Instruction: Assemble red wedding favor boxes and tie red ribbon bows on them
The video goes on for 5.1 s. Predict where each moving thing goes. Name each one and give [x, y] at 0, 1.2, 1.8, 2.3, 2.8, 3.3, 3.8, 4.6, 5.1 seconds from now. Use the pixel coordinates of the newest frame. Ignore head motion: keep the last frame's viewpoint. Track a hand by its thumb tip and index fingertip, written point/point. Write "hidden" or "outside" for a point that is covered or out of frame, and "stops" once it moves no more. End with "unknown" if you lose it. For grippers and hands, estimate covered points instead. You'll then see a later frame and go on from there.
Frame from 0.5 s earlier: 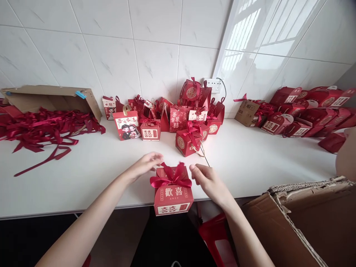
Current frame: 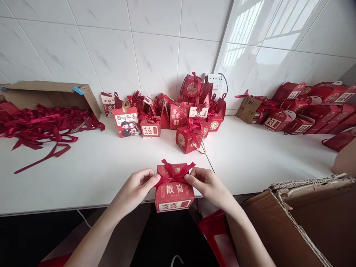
left hand: [161, 174]/[149, 187] [175, 177]/[172, 180] [177, 181]/[177, 180] [164, 168]/[169, 165] [157, 163]/[150, 170] [150, 159]/[145, 174] [164, 178]/[156, 193] [149, 167]/[139, 156] [169, 178]/[174, 173]
right hand: [184, 175]/[194, 186] [175, 159]/[182, 166] [173, 157]/[179, 166] [183, 180]/[196, 191] [188, 174]/[195, 183] [192, 171]/[196, 178] [195, 172]/[200, 184] [204, 182]/[198, 194] [176, 221]/[185, 187]

